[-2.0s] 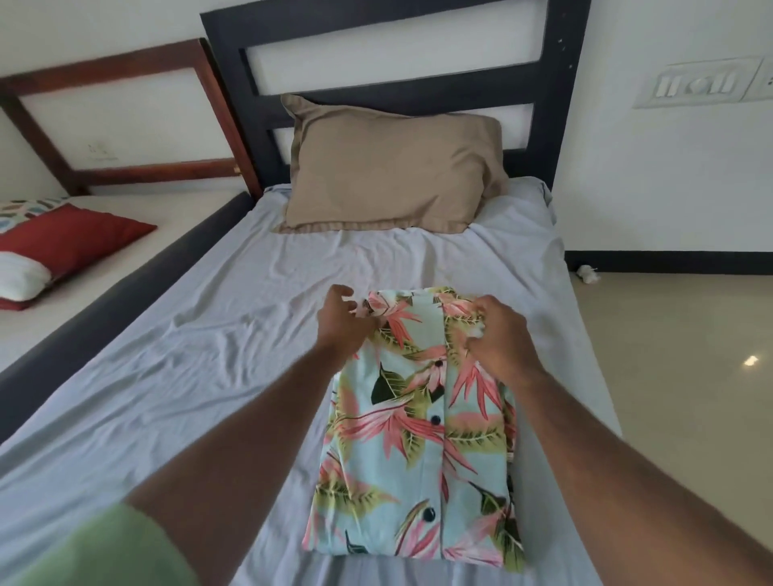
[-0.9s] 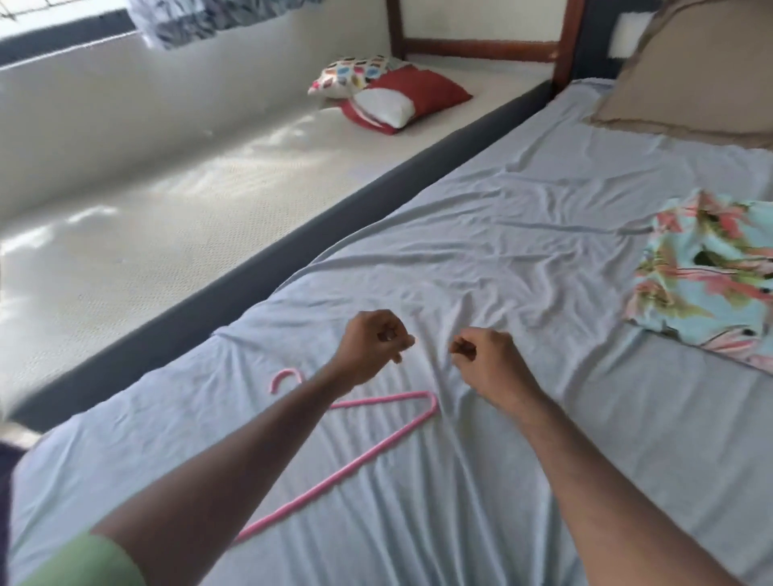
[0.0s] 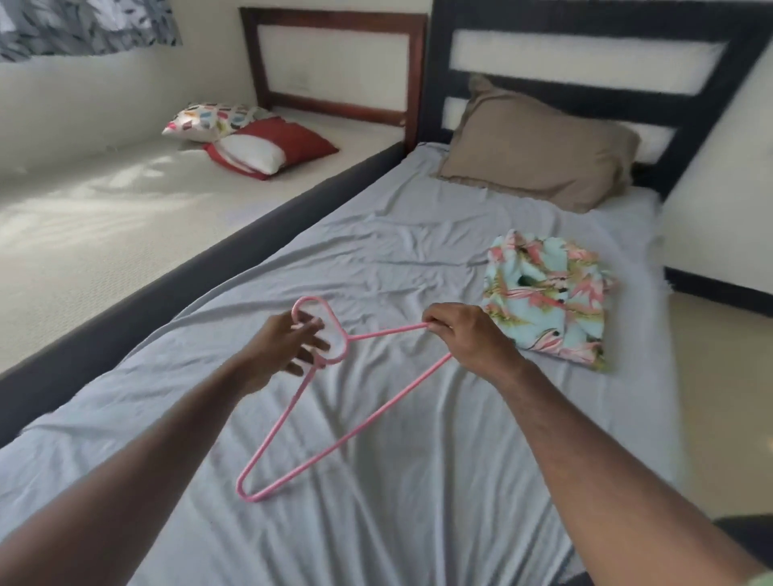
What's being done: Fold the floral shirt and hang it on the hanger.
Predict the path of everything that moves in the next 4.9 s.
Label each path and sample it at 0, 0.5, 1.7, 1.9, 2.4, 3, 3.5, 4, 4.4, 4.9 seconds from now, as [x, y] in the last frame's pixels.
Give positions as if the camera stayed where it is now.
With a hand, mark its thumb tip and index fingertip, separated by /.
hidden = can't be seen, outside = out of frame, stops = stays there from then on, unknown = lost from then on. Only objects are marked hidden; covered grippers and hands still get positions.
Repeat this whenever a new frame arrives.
floral shirt: [547, 297] [547, 297] [547, 297] [542, 301] [476, 344] [463, 338] [448, 346] [443, 346] [442, 346] [510, 317]
pink plastic hanger: [338, 387] [425, 324] [417, 318] [417, 325] [403, 347] [449, 336] [489, 315] [508, 302] [489, 299] [578, 237]
left hand: [317, 324]/[316, 334] [418, 252]/[435, 277] [390, 243]/[402, 253] [394, 249]/[407, 260] [378, 261]/[390, 278] [380, 331]/[361, 348] [376, 345]/[363, 354] [378, 344]/[366, 354] [382, 344]/[369, 351] [480, 275]/[464, 284]
right hand: [431, 327]/[430, 328] [525, 293]/[524, 284] [550, 329]/[518, 309] [527, 327]/[505, 311] [385, 322]/[379, 320] [449, 323]/[440, 333] [513, 306]/[502, 316] [527, 294]/[516, 305] [492, 291]/[477, 304] [599, 223]/[575, 241]

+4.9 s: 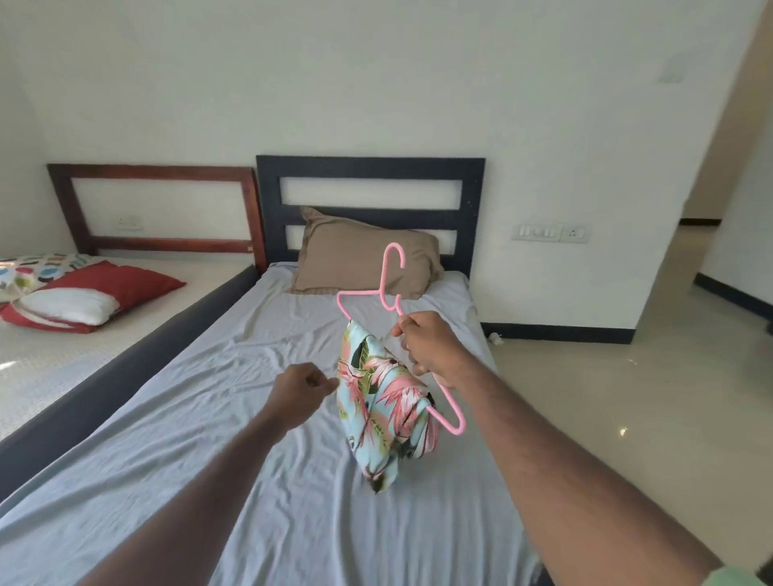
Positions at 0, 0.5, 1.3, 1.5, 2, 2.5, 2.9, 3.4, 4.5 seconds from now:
floral shirt: [382, 405] [587, 369] [674, 137] [681, 26] outside hidden hidden hidden hidden
pink plastic hanger: [396, 332] [634, 292] outside outside outside hidden hidden hidden hidden
left hand: [336, 381]/[323, 393] [517, 322]/[508, 325] [587, 151]/[595, 143] [572, 31]/[576, 32] outside unknown
right hand: [407, 319]/[395, 336] [580, 289]/[564, 302] [639, 112]/[633, 119] [635, 12]/[638, 13] outside unknown

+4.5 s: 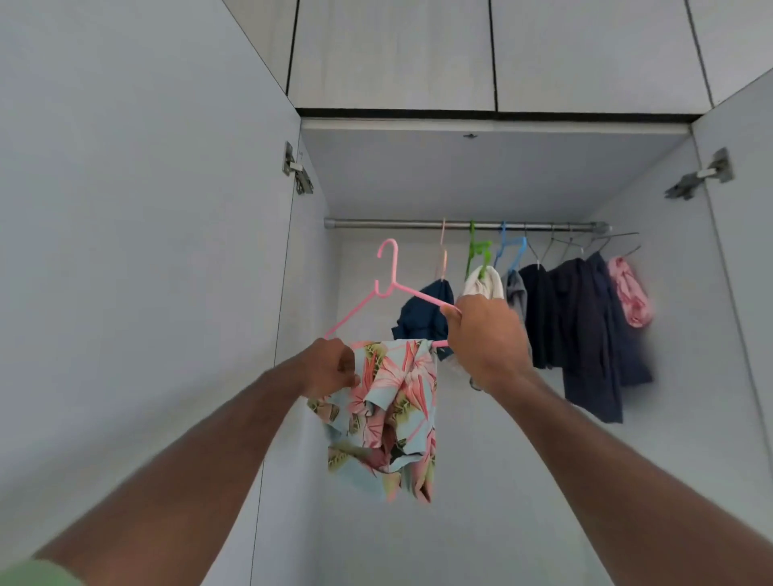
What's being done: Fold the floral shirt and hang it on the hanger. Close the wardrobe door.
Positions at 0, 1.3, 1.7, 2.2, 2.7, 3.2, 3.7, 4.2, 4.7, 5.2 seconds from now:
floral shirt: [384, 413] [395, 319] [390, 318] stops
pink plastic hanger: [391, 308] [399, 256] stops
wardrobe door with keyhole: [746, 302] [746, 302] [746, 302] [746, 302] [746, 302] [746, 302] outside outside outside outside
left hand: [356, 376]/[340, 379] [364, 318]/[362, 321] [359, 323]/[351, 326] [388, 355]/[373, 359] [541, 456]/[526, 457] outside outside outside outside outside
right hand: [447, 301]/[462, 326] [417, 250]/[415, 248] [400, 255]/[404, 266] [436, 320]/[442, 327] [608, 423]/[617, 433] outside outside outside outside outside

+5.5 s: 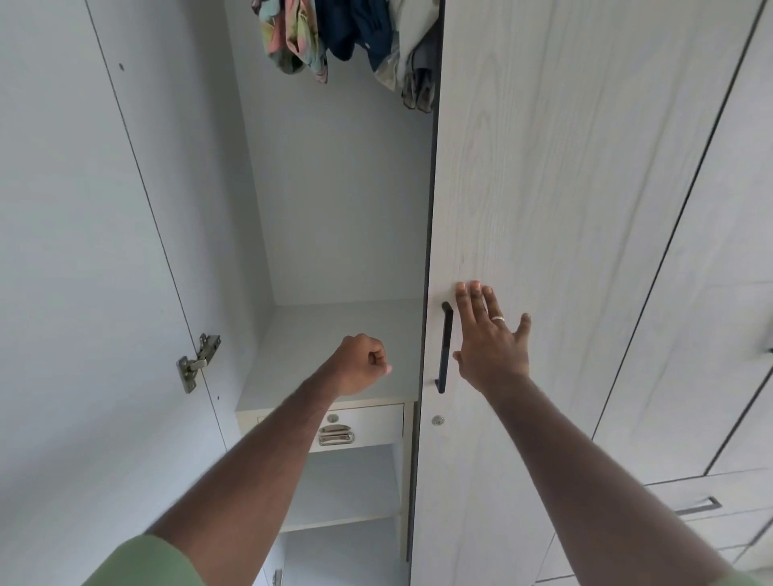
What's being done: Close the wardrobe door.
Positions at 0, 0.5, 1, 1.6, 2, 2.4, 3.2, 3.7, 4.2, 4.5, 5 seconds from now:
wardrobe door with keyhole: [550, 266] [560, 244] [560, 244] [560, 244] [560, 244] [560, 244] [560, 244] [570, 255] [601, 244] [587, 239] [587, 267]
wardrobe door with paper notice: [85, 290] [85, 290] [85, 290] [51, 263] [218, 242] [269, 223] [265, 223] [273, 230] [269, 222] [267, 223] [272, 231]
left hand: [386, 369]/[380, 373] [266, 412]/[267, 394] outside outside outside/[198, 418] [402, 446]/[389, 305] [425, 344]/[410, 246] [423, 350]/[410, 249] [419, 346]/[409, 247] [415, 327]/[406, 239] [423, 315]/[403, 245]
right hand: [459, 352]/[469, 285] [421, 406]/[421, 346] [279, 547]/[282, 476] outside/[291, 559] outside/[455, 513] [534, 405]/[517, 363] [461, 316]/[458, 326] [449, 322]/[444, 340] [456, 331]/[452, 353] [444, 317]/[441, 338] [459, 332]/[462, 352]

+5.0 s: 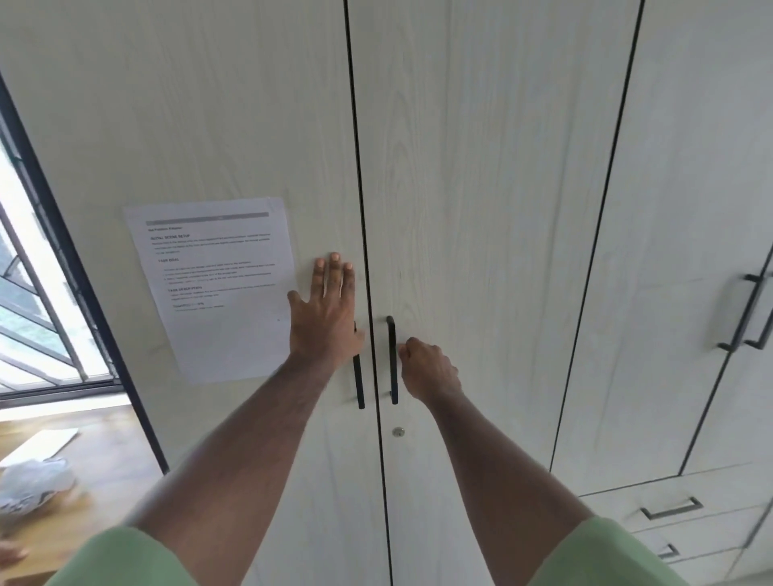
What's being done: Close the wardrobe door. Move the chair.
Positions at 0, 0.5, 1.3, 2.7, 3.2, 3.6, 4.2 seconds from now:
wardrobe door with paper notice: [217, 260] [277, 281] [277, 281] hidden hidden hidden hidden
left hand: [364, 328]/[341, 266] [480, 339]/[471, 344] outside outside outside outside outside
right hand: [403, 344]/[408, 362] [542, 361]/[539, 362] outside outside outside outside outside

